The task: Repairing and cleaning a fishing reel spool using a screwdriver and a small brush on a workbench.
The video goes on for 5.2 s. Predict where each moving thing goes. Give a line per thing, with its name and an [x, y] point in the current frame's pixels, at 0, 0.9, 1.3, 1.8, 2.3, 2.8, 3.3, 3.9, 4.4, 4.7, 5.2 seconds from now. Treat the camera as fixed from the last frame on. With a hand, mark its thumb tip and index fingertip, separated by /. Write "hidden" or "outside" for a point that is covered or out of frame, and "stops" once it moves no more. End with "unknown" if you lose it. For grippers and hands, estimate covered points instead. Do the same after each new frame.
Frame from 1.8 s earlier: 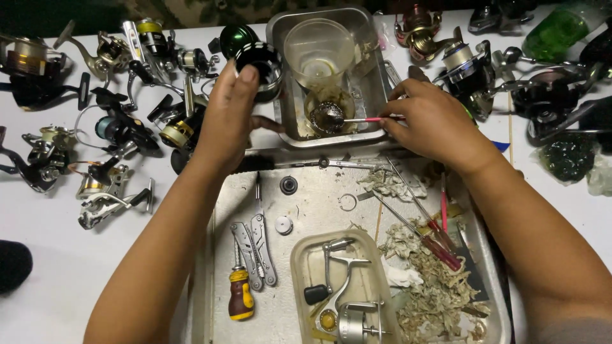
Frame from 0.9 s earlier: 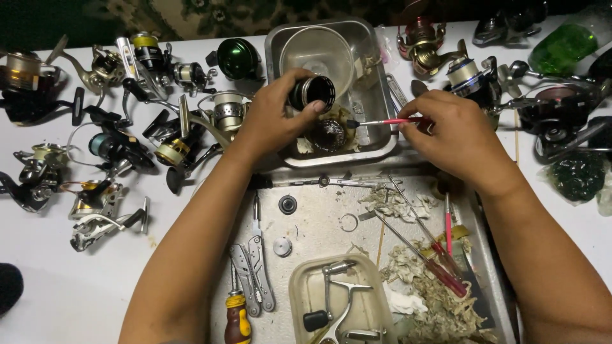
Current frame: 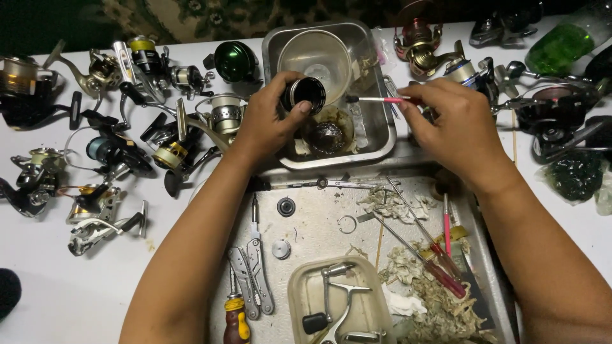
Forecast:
black fishing reel spool: [304, 95] [293, 82] [283, 76] [290, 153] [301, 177] [304, 181] [304, 182] [307, 183] [308, 183] [307, 181] [304, 178]
small red-handled brush: [384, 99] [326, 75] [336, 50] [395, 107] [352, 172] [348, 185] [344, 188] [345, 193] [342, 188] stops
left hand: [310, 106]/[306, 80] [287, 87]/[295, 72] [283, 82]/[285, 67] [288, 161]/[289, 148] [300, 182]/[298, 157] [302, 182]/[307, 159] [302, 182]/[307, 159] [294, 170]/[306, 191] [298, 175]/[307, 179] [302, 180]/[304, 165] [301, 181]/[301, 160]
right hand: [403, 103]/[400, 96] [325, 89]/[320, 83] [332, 50]/[333, 48] [412, 95]/[414, 100] [354, 178]/[353, 167] [349, 192]/[346, 183] [343, 197]/[342, 190] [345, 197]/[338, 188] [339, 193]/[341, 188] [336, 198]/[337, 191] [337, 197]/[335, 188]

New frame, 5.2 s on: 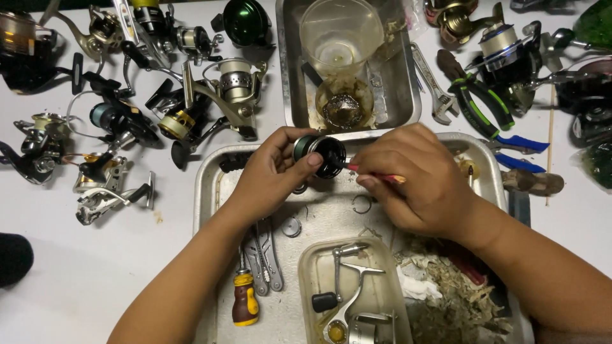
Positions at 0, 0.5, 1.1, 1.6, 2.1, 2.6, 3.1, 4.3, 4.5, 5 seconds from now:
black fishing reel spool: [321, 157] [321, 155] [320, 156] [319, 156] [322, 160] [321, 163] [322, 166] [324, 176] [323, 174] [313, 175]
small red-handled brush: [363, 170] [366, 166] [372, 169] [365, 177] [370, 166] [369, 173] [364, 173] [382, 173] [363, 185] [389, 181]
left hand: [319, 159]/[318, 137] [320, 163]/[312, 136] [318, 167]/[311, 133] [317, 166]/[309, 135] [318, 164]/[314, 143] [317, 162]/[314, 149] [316, 160]/[313, 161] [318, 165]/[316, 174] [316, 164]/[315, 169] [304, 155]/[319, 169]
right hand: [360, 178]/[358, 168] [363, 172]/[365, 168] [368, 172]/[367, 170] [361, 187]/[358, 181] [361, 176]/[365, 174] [367, 178]/[362, 172] [362, 182]/[357, 171] [379, 180]/[375, 171] [363, 197]/[360, 188] [392, 196]/[389, 180]

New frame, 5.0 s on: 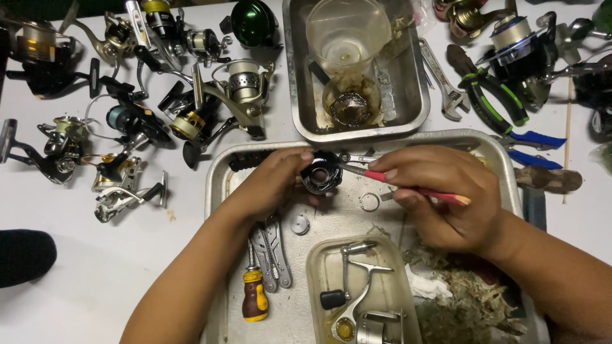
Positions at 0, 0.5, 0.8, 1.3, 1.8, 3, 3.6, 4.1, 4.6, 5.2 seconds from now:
black fishing reel spool: [320, 174] [318, 177] [326, 186] [327, 171] [325, 167] [291, 132] [285, 125] stops
small red-handled brush: [394, 179] [415, 168] [409, 173] [363, 191] [365, 184] [429, 82] [417, 110] [398, 122] [393, 112] [402, 114]
left hand: [311, 154]/[326, 168] [306, 152]/[335, 181] [319, 164]/[331, 182] [324, 164]/[325, 157] [324, 166]/[325, 147] [284, 134]/[282, 111] [278, 132]/[271, 106] [280, 132]/[271, 106] [280, 130]/[271, 105] [277, 134]/[272, 110]
right hand: [397, 194]/[394, 178] [423, 176]/[417, 161] [418, 173]/[414, 164] [358, 206]/[361, 196] [361, 193]/[363, 188] [430, 87]/[430, 81] [423, 116]/[425, 103] [422, 113]/[423, 106] [400, 117]/[405, 113] [437, 287]/[436, 273]

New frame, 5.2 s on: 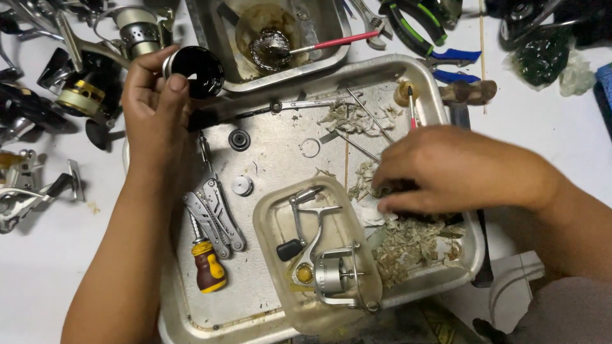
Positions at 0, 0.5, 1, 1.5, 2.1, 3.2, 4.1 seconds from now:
black fishing reel spool: [195, 74] [239, 51] [239, 49] [240, 52] [229, 50] [254, 63] [292, 104]
white crumpled tissue: [373, 212] [381, 168] [407, 226] [441, 139] stops
stained tissue wad: [357, 118] [357, 118] [357, 118] [357, 118] [351, 100] [351, 117] [309, 99]
left hand: [181, 78]/[174, 55] [226, 57]/[220, 23] [215, 51]/[225, 28] [219, 54]/[225, 32] [210, 52]/[216, 33] [245, 69]/[239, 38] [290, 97]/[296, 86]
right hand: [382, 209]/[381, 198] [396, 175]/[385, 164] [420, 235]/[414, 229] [454, 129]/[451, 104] [375, 103]/[372, 103] [353, 107]/[332, 108] [309, 101]/[301, 90]

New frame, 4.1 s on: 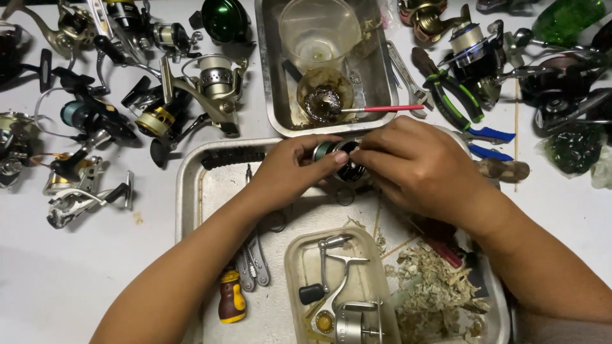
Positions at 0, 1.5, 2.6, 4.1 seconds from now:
stained tissue wad: [359, 159] [357, 172] hidden hidden
left hand: [344, 156]/[346, 143] [343, 168]/[344, 146] [348, 168]/[354, 158] [346, 167]/[349, 156]
right hand: [360, 162]/[355, 152] [354, 181]/[364, 176] [351, 176]/[362, 194] [356, 190]/[348, 196]

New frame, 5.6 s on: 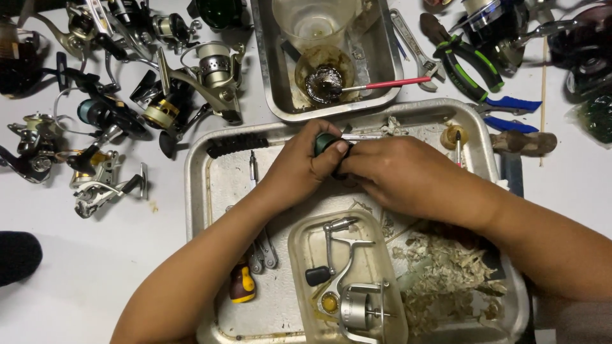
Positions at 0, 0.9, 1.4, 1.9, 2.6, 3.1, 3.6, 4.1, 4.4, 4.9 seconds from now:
black fishing reel spool: [331, 148] [338, 143] [362, 167] [366, 175] [358, 176] [350, 171] [351, 171] [350, 168] [351, 160] [348, 144]
stained tissue wad: hidden [385, 127] [402, 118] [401, 131] [367, 166] hidden hidden hidden [384, 137] [386, 120]
left hand: [345, 145]/[338, 132] [323, 118]/[348, 123] [352, 186]/[371, 151] [358, 200]/[374, 159] [372, 203]/[372, 160] [375, 198]/[365, 156] [370, 201]/[364, 157] [364, 195]/[371, 146] [352, 171]/[372, 135] [350, 145]/[366, 122]
right hand: [359, 179]/[348, 173] [396, 113]/[367, 99] [417, 119]/[388, 101] [416, 126]/[389, 113] [373, 165]/[383, 164] [365, 161]/[386, 170] [356, 177]/[359, 166] [358, 174]/[362, 162] [346, 168]/[356, 158] [351, 140]/[358, 131]

